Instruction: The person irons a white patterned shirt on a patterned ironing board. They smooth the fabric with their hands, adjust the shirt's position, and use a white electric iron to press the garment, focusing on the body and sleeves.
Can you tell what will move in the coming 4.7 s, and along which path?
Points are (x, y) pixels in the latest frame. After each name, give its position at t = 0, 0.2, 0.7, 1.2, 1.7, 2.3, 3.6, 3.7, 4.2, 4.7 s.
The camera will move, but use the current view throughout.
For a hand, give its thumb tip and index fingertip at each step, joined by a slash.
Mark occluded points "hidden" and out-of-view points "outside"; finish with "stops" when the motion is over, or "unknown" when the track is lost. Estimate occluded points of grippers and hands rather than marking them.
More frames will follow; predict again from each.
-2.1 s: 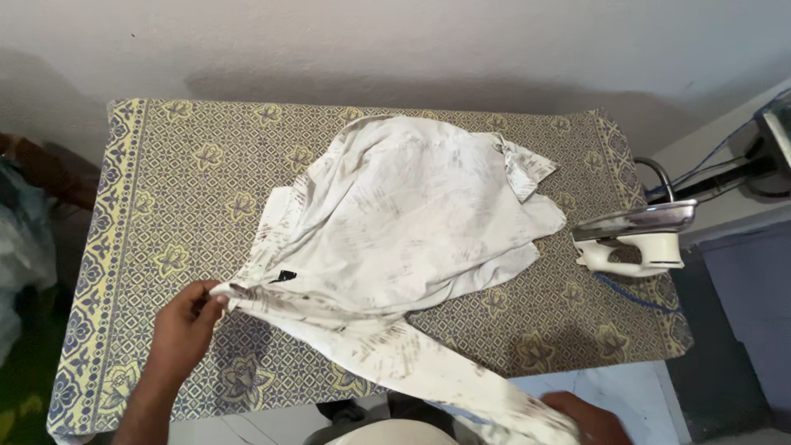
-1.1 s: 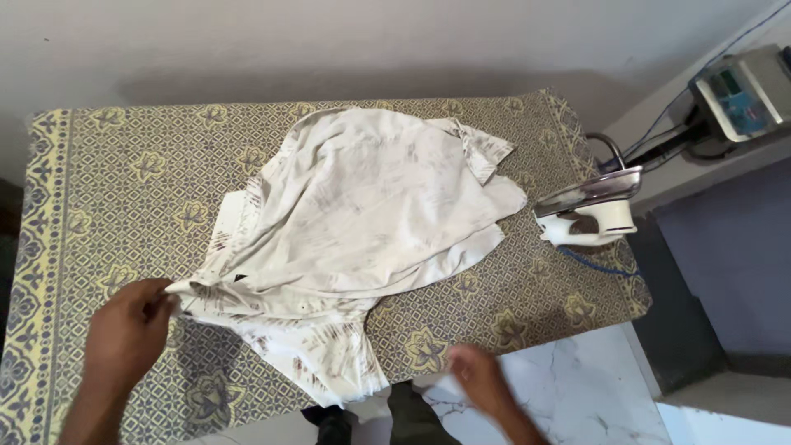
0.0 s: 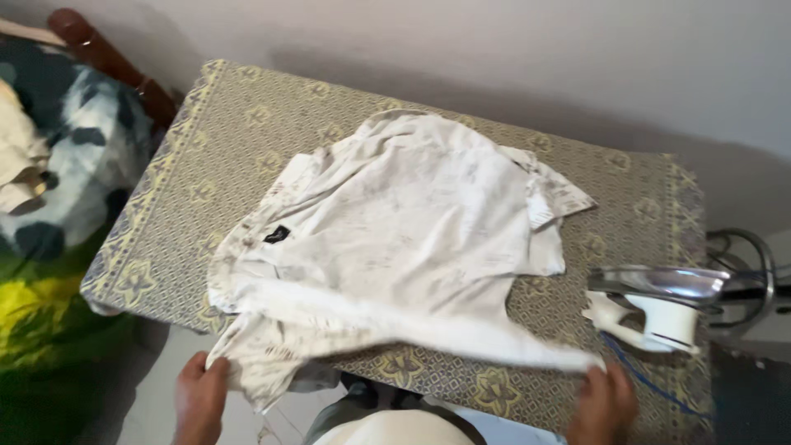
white patterned shirt: (402, 241) (393, 259) (392, 250) (360, 231) (366, 234) (384, 237) (368, 247) (378, 246) (388, 238) (396, 223)
left hand: (227, 364)/(227, 368) (226, 386)/(210, 385) (226, 300)/(203, 310) (184, 225)/(193, 230) (252, 327)/(246, 326) (304, 362)/(309, 341) (274, 327)/(272, 318) (253, 299)/(245, 289) (276, 196)/(260, 165) (275, 144)/(266, 141)
right hand: (582, 373)/(591, 359) (565, 389)/(573, 381) (559, 339)/(573, 324) (546, 232)/(559, 202) (495, 312)/(500, 305) (495, 327)/(508, 307) (513, 356)/(517, 352) (523, 333)/(531, 326) (515, 228)/(525, 209) (530, 171)/(540, 158)

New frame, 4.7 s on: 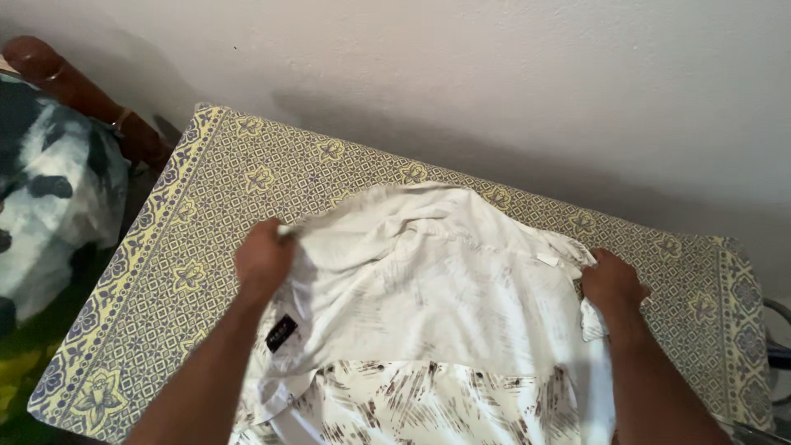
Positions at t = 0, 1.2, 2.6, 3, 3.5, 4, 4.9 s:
white patterned shirt: (433, 328) (400, 370) (409, 364) (414, 360) (410, 373) (409, 375) (445, 313)
left hand: (295, 238)/(284, 232) (320, 292)/(332, 270) (352, 282)/(338, 244) (333, 260)/(327, 254) (316, 251)/(309, 241) (315, 257)/(311, 246) (350, 157)/(344, 154)
right hand: (586, 267)/(596, 250) (520, 390)/(522, 359) (503, 283)/(508, 271) (544, 286)/(555, 271) outside (563, 325)/(585, 309) (603, 223)/(606, 222)

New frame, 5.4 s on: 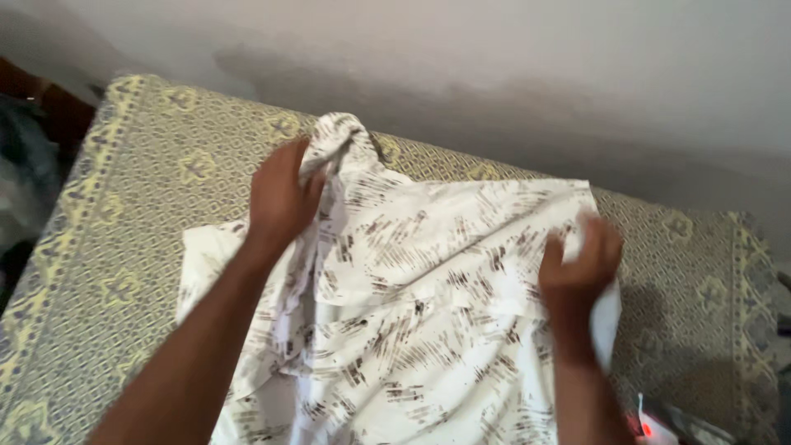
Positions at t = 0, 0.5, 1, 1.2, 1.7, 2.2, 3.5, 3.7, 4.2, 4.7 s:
white patterned shirt: (414, 309) (412, 336) (390, 344) (371, 329) (370, 382) (407, 341) (390, 328) (388, 327) (378, 325) (390, 336)
left hand: (317, 177)/(303, 145) (177, 381)/(148, 372) (215, 343)/(229, 305) (236, 304)/(249, 290) (229, 332)/(221, 307) outside (188, 314)/(173, 310) (163, 314)/(149, 314) (162, 341)/(134, 325) (210, 362)/(209, 348)
right hand: (559, 242)/(586, 219) outside/(482, 435) outside outside outside outside/(580, 421) outside/(574, 444) outside (558, 443)/(574, 436) outside/(593, 424)

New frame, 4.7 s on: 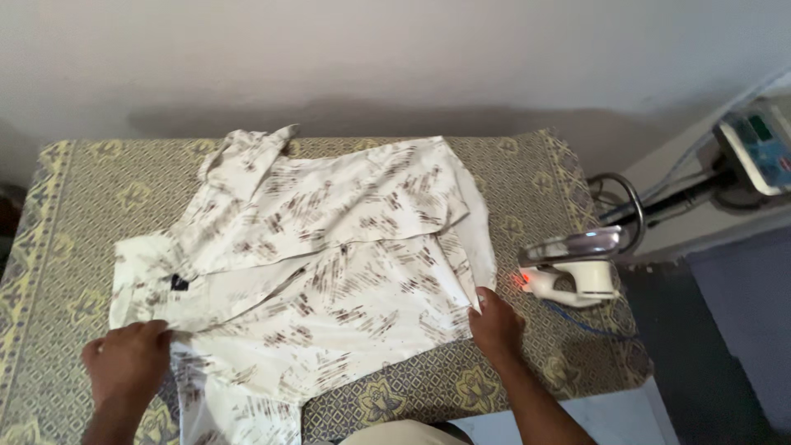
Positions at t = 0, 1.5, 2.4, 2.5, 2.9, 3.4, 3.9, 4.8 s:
white patterned shirt: (315, 272) (341, 254) (330, 268) (324, 266) (330, 265) (311, 273) (325, 274) (307, 272)
left hand: (164, 337)/(161, 329) (336, 365)/(338, 345) (346, 385)/(323, 335) (320, 379)/(296, 336) (151, 391)/(122, 374) (150, 336)/(153, 326) (150, 322)/(146, 301) (150, 342)/(134, 313)
right hand: (469, 310)/(481, 292) (503, 191)/(506, 187) (435, 272)/(447, 240) (429, 271)/(440, 243) (451, 260)/(451, 248) (465, 290)/(471, 270) (431, 265)/(423, 253) (429, 261)/(434, 245)

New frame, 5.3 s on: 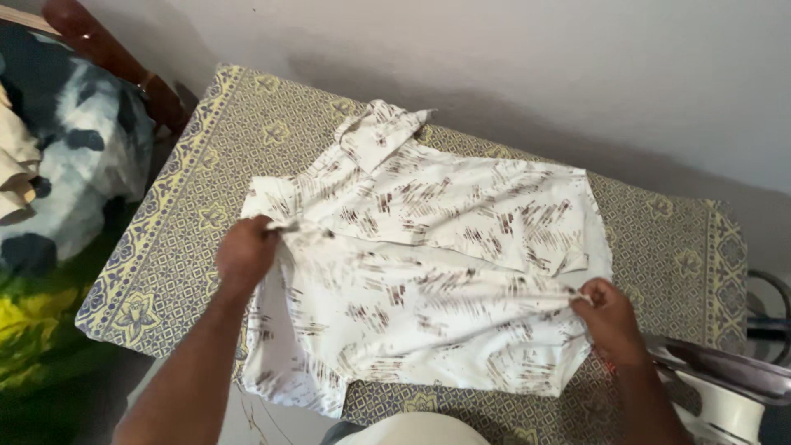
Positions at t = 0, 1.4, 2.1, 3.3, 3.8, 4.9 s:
left hand: (279, 233)/(274, 228) (288, 207)/(280, 199) (357, 395)/(367, 374) (344, 407)/(359, 386) (362, 393)/(366, 375) (424, 331)/(419, 295)
right hand: (569, 301)/(580, 300) (588, 264)/(599, 255) (553, 355)/(569, 341) (572, 424)/(562, 412) (564, 417)/(556, 396) (532, 333)/(541, 310)

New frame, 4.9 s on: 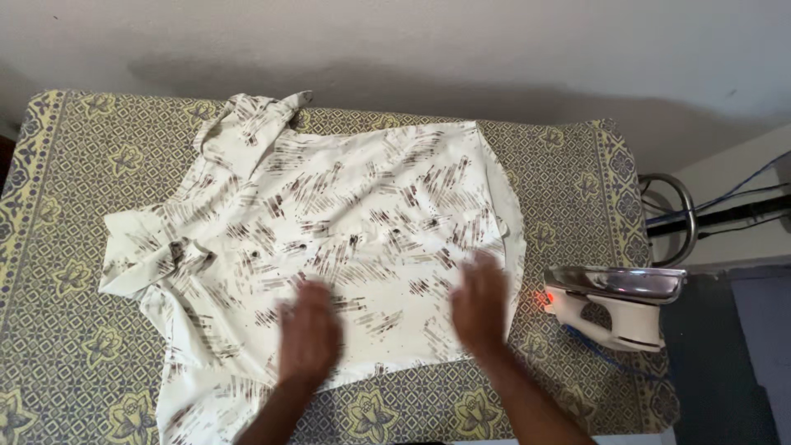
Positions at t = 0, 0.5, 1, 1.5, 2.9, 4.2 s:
white patterned shirt: (334, 253) (333, 257) (336, 258) (333, 252) (324, 243) (326, 234)
left hand: (338, 323)/(326, 288) (362, 401)/(368, 369) (364, 417)/(355, 371) (360, 361)/(352, 320) (361, 314)/(357, 277) (376, 292)/(354, 254)
right hand: (441, 294)/(446, 269) (392, 356)/(382, 326) (395, 383)/(385, 348) (391, 355)/(388, 318) (492, 148)/(516, 128) (441, 281)/(468, 244)

